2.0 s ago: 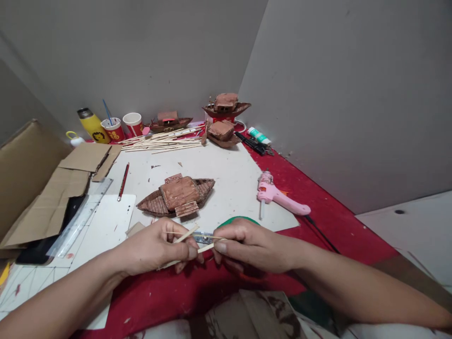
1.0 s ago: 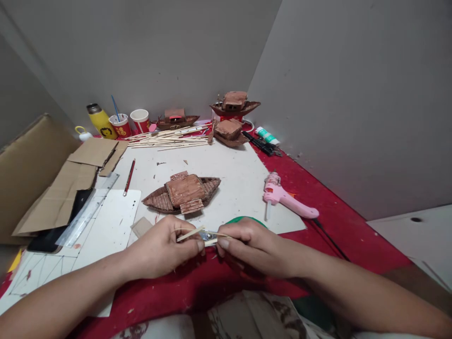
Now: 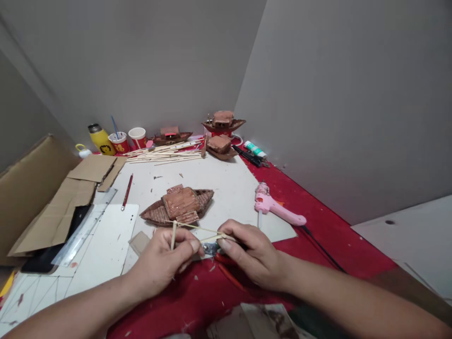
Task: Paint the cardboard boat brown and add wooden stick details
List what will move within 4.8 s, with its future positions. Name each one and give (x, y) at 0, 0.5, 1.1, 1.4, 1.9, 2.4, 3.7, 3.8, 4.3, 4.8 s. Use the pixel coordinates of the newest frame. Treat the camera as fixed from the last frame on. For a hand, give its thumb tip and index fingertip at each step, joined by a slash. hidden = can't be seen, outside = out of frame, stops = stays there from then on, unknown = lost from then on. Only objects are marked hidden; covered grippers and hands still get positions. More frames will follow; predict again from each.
short bamboo stick: (174, 235) (172, 255) (161, 244) (163, 240) (153, 257) (169, 231) (194, 272) (186, 261) (167, 241) (176, 246)
split bamboo stick: (210, 239) (205, 253) (213, 260) (214, 261) (204, 239) (192, 245) (216, 265) (212, 257) (192, 250) (196, 274)
thin bamboo strip: hidden hidden hidden hidden (292, 189) (248, 206) (223, 244) (224, 240) (236, 284) (235, 242)
left hand: (204, 241)/(201, 259) (198, 245)/(194, 260) (203, 248)/(197, 262) (201, 243)/(199, 261) (192, 243)/(187, 262) (201, 235)/(198, 248) (212, 271)/(216, 280) (210, 264)/(210, 274) (204, 249)/(196, 246) (216, 268)/(204, 264)
right hand: (220, 244)/(222, 253) (218, 269)/(233, 290) (236, 288)/(253, 299) (234, 293)/(251, 297) (288, 182)/(268, 195) (242, 209)/(226, 210) (219, 242)/(228, 248) (220, 240)/(228, 246) (229, 293)/(226, 297) (213, 251)/(206, 239)

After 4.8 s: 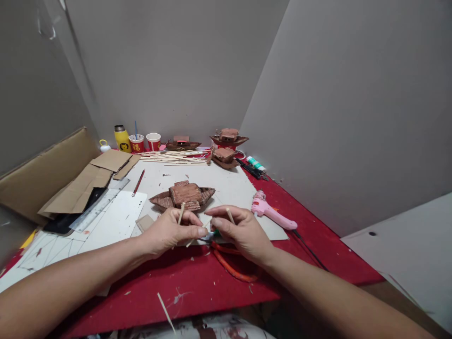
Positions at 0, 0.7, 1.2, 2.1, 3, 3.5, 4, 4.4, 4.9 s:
short bamboo stick: (181, 215) (145, 178) (141, 172) (144, 176) (157, 179) hidden hidden hidden hidden
split bamboo stick: (195, 237) hidden hidden hidden (162, 198) (156, 202) (160, 200) (166, 205) (167, 208)
thin bamboo strip: (230, 217) (203, 184) (163, 193) (164, 192) (174, 195) (172, 195) (175, 195) stops
left hand: (213, 230)/(202, 234) (154, 164)/(156, 177) (142, 161)/(152, 174) (144, 166)/(154, 177) (170, 192)/(168, 189) (169, 185)/(160, 194) (168, 193)/(161, 196) (171, 196)/(166, 195) (173, 193)/(167, 197)
right hand: (211, 219)/(206, 216) (187, 186)/(193, 195) (171, 198)/(169, 204) stops

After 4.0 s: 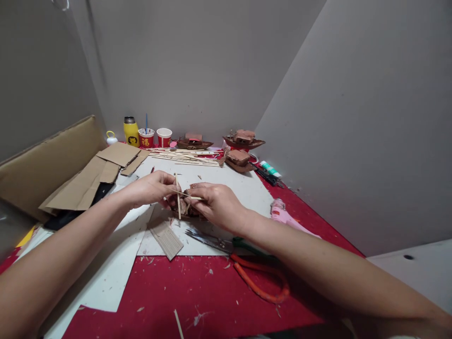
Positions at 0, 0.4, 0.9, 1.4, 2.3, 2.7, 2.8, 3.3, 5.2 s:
short bamboo stick: hidden hidden hidden hidden (177, 180) (161, 227) (137, 291) (206, 312) hidden
split bamboo stick: (179, 202) (184, 209) (186, 212) (186, 213) (197, 201) (177, 247) (154, 331) hidden hidden
thin bamboo strip: (192, 197) (193, 198) (193, 198) (194, 198) (220, 163) (230, 196) (226, 209) hidden hidden
left hand: (188, 195)/(181, 198) (190, 198)/(185, 197) (192, 195)/(186, 200) (190, 196)/(184, 197) (199, 182)/(182, 194) (190, 245)/(169, 252) (172, 326)/(145, 335) (206, 322)/(205, 335) unknown
right hand: (190, 199)/(187, 205) (189, 200)/(188, 207) (189, 200)/(186, 206) (189, 200)/(187, 206) (206, 176)/(215, 193) (214, 207)/(214, 218) (225, 226)/(220, 242) (229, 329)/outside (194, 305)/(179, 293)

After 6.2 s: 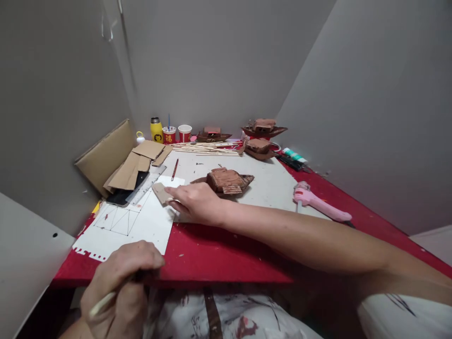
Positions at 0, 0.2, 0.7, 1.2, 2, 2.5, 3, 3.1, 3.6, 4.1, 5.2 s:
short bamboo stick: (105, 302) (154, 248) (234, 197) (232, 193) (229, 205) (232, 216) (240, 232) (239, 234) (234, 230) (240, 233) (226, 227)
split bamboo stick: hidden hidden (262, 214) (261, 193) (259, 206) (250, 212) hidden hidden hidden hidden hidden
left hand: (144, 274)/(151, 264) (180, 238)/(186, 245) (270, 210)/(258, 211) (264, 200)/(256, 208) (256, 213)/(254, 207) (247, 214)/(252, 214) (248, 222)/(260, 219) (247, 224)/(261, 218) (243, 222)/(258, 221) (244, 221)/(261, 222) (244, 226)/(255, 225)
right hand: (172, 201)/(167, 194) (199, 201)/(188, 207) (271, 190)/(240, 188) (271, 185)/(256, 194) (264, 204)/(260, 210) (255, 215)/(252, 223) (256, 222)/(248, 228) (257, 221)/(247, 225) (257, 222)/(249, 224) (252, 219)/(251, 228) (258, 222)/(258, 233)

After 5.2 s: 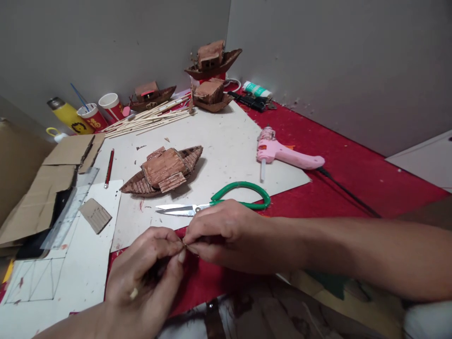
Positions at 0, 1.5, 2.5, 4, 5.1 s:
short bamboo stick: (134, 293) (162, 273) (69, 246) (131, 272) (138, 257)
split bamboo stick: hidden (183, 241) (140, 216) (163, 249) (175, 249)
left hand: (176, 257)/(184, 260) (178, 247)/(187, 252) (125, 221)/(130, 215) (172, 253)/(173, 248) (178, 253)/(185, 265)
right hand: (194, 244)/(194, 261) (194, 240)/(211, 250) (172, 237)/(185, 261) (176, 227)/(192, 252) (171, 244)/(196, 260)

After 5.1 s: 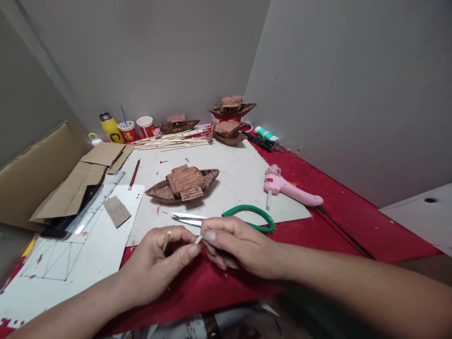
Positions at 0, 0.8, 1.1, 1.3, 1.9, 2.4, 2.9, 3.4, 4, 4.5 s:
short bamboo stick: (167, 242) (176, 262) (169, 252) (176, 256) (175, 244) (164, 233) (176, 248) (151, 239) (151, 229) (155, 230)
split bamboo stick: (198, 241) (198, 243) (195, 234) (198, 238) (198, 235) (193, 228) (194, 244) (185, 226) (178, 236) (190, 238)
left hand: (201, 244)/(204, 258) (194, 249)/(204, 252) (192, 241)/(203, 242) (193, 245)/(208, 245) (196, 245)/(205, 248) (194, 234)/(198, 236) (196, 251)/(197, 258) (185, 232)/(187, 234) (181, 214)/(177, 219) (194, 230)/(185, 235)
right hand: (198, 234)/(213, 255) (197, 240)/(213, 257) (200, 232)/(207, 251) (199, 236)/(208, 254) (200, 237)/(214, 254) (198, 229)/(208, 247) (193, 245)/(211, 262) (201, 241)/(214, 257) (198, 261)/(205, 270) (189, 261)/(209, 274)

